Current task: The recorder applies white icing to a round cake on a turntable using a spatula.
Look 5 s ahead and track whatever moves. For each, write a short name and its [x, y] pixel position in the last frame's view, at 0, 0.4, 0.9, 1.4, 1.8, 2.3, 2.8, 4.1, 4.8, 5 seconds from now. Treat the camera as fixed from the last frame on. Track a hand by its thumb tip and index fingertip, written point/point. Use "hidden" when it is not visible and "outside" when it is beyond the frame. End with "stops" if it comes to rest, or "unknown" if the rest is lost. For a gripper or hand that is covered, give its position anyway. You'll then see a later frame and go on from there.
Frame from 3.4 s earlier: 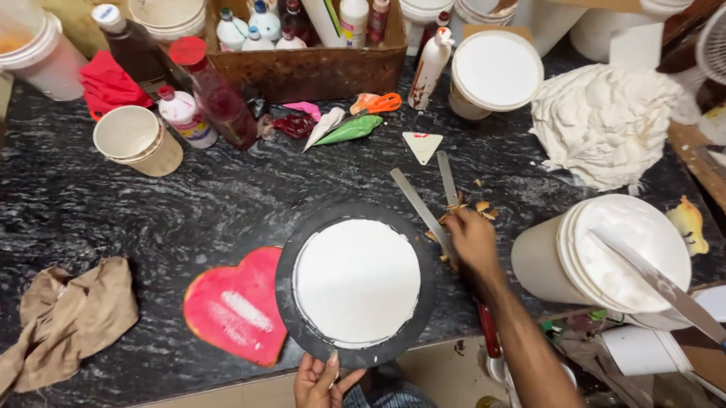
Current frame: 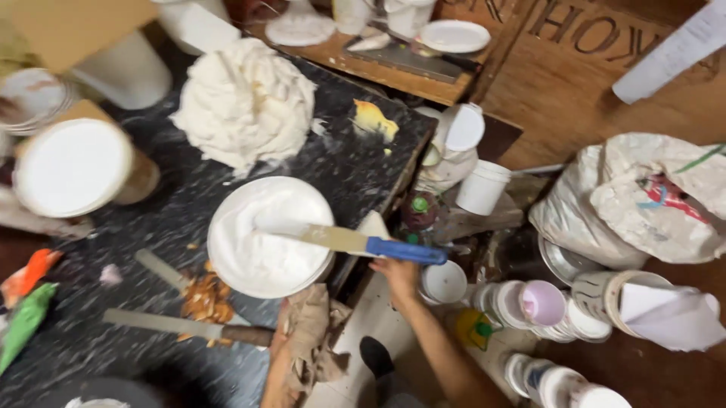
brown cloth: [313, 335] [318, 306] outside outside outside outside hidden hidden hidden hidden
white triangular scraper: [372, 227] [359, 217] [356, 225] [356, 225] hidden hidden hidden hidden hidden hidden
left hand: [293, 402]/[286, 372] [308, 300]/[301, 280] [330, 381]/[318, 360] outside outside outside outside outside outside outside
right hand: [387, 250]/[386, 244] [380, 232]/[394, 225] outside/[314, 374] outside outside outside outside outside outside outside

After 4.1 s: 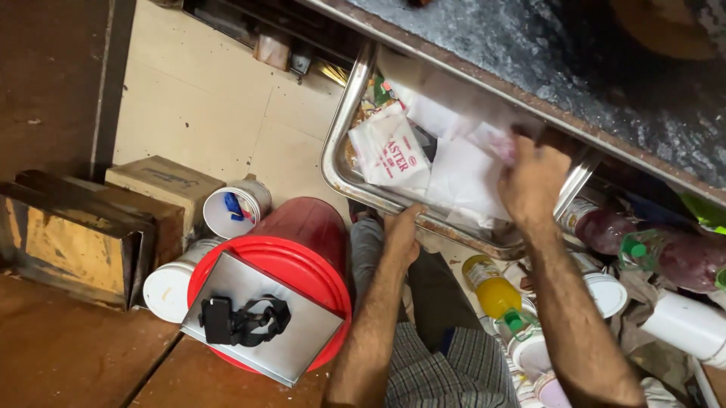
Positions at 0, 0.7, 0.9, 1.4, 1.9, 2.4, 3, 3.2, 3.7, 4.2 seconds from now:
bunch of translucent printed sheets: [459, 159] [461, 153] [471, 138] [470, 151] [461, 156] [455, 159] [441, 153] [437, 151] [444, 158] [445, 157]
left hand: [422, 207]/[413, 191] [423, 207]/[419, 197] [423, 209]/[417, 196] [424, 210]/[418, 197] [421, 213]/[411, 198] [421, 210]/[412, 197] [425, 210]/[421, 204] stops
right hand: [514, 154]/[516, 138] [440, 161]/[431, 148] [487, 139]/[482, 127] [428, 212]/[423, 178] [452, 154]/[484, 135] [496, 174]/[526, 159] [474, 172]/[499, 138] [455, 194]/[473, 157] [494, 183]/[492, 170] [525, 169]/[531, 170]

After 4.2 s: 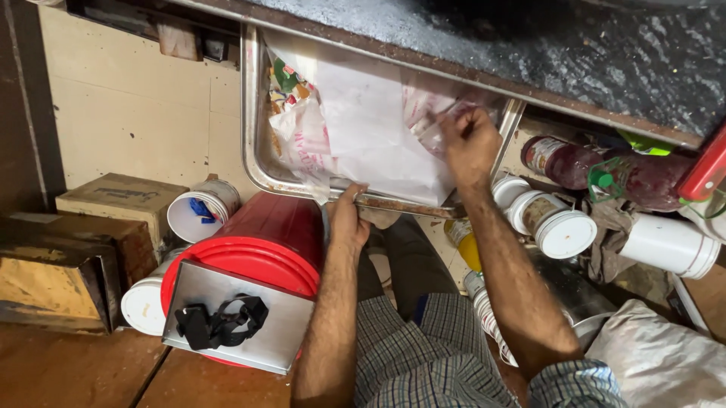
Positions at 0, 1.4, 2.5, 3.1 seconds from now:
bunch of translucent printed sheets: [369, 127] [376, 132] [366, 113] [374, 112]
right hand: [450, 125]/[456, 125] [455, 128]/[454, 108] [449, 105]/[453, 111] [407, 173]/[415, 147]

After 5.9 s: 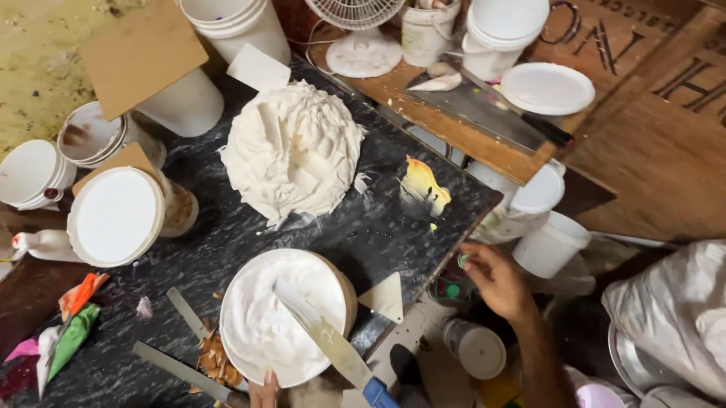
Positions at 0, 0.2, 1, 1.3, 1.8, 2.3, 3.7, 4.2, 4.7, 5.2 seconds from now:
brown cloth: hidden hidden outside [316, 390] outside [279, 378] hidden hidden [297, 383] [297, 383]
white triangular scraper: [385, 298] [385, 298] [399, 287] [389, 272] [397, 278] [404, 285] stops
white icing bucket: hidden hidden [282, 354] [306, 301] [324, 286] stops
right hand: [466, 266]/[463, 249] [438, 267]/[433, 252] [395, 299]/[412, 276] [391, 296]/[397, 272] outside/[367, 389] outside/[275, 368] outside outside outside outside

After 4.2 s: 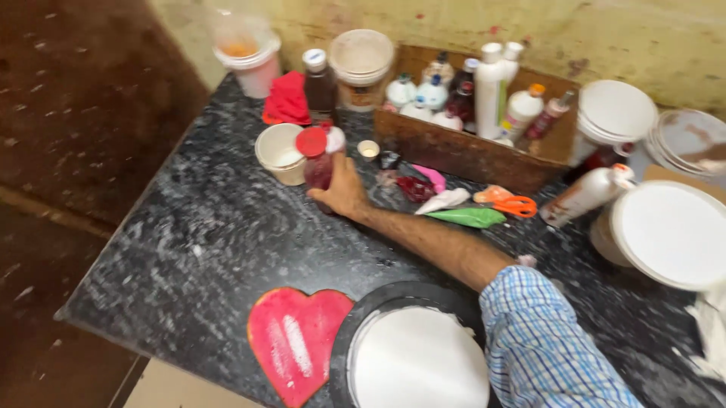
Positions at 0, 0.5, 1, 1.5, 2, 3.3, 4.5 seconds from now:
steel tray: hidden hidden hidden hidden outside [116, 371] [122, 279]
bunch of translucent printed sheets: hidden hidden hidden hidden outside [98, 381] [93, 292]
right hand: [311, 194]/[334, 157] [568, 318]/[572, 304] outside outside outside outside [153, 301]/[167, 290]

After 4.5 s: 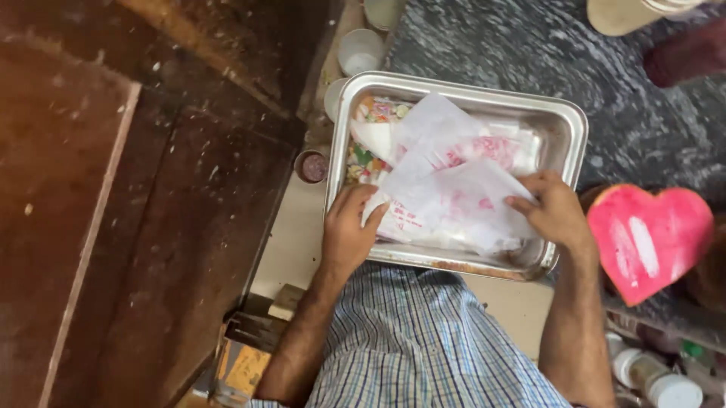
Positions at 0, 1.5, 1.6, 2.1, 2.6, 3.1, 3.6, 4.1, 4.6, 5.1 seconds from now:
bunch of translucent printed sheets: [451, 193] [445, 180] [434, 173] [354, 166] [365, 158] [298, 189] [437, 222] [246, 162] [248, 188] [398, 184]
small black scraper: hidden hidden hidden [467, 172] [467, 172] [467, 172] [441, 180] [424, 186] [483, 196] [565, 256]
left hand: [383, 204]/[372, 186] [429, 181]/[423, 158] [409, 176]/[405, 153] [360, 184]/[363, 165] [350, 179]/[349, 163] [367, 198]/[357, 163] [404, 200]/[414, 185] [283, 188]/[279, 163] [272, 210]/[282, 181] [408, 205]/[407, 177]
right hand: [509, 202]/[512, 188] [580, 213]/[582, 200] [555, 211]/[557, 200] [495, 182]/[503, 168] [467, 193]/[476, 170] [483, 213]/[478, 205] [462, 193]/[449, 169] [412, 203]/[436, 177] [490, 204]/[497, 204] [575, 257]/[571, 250]

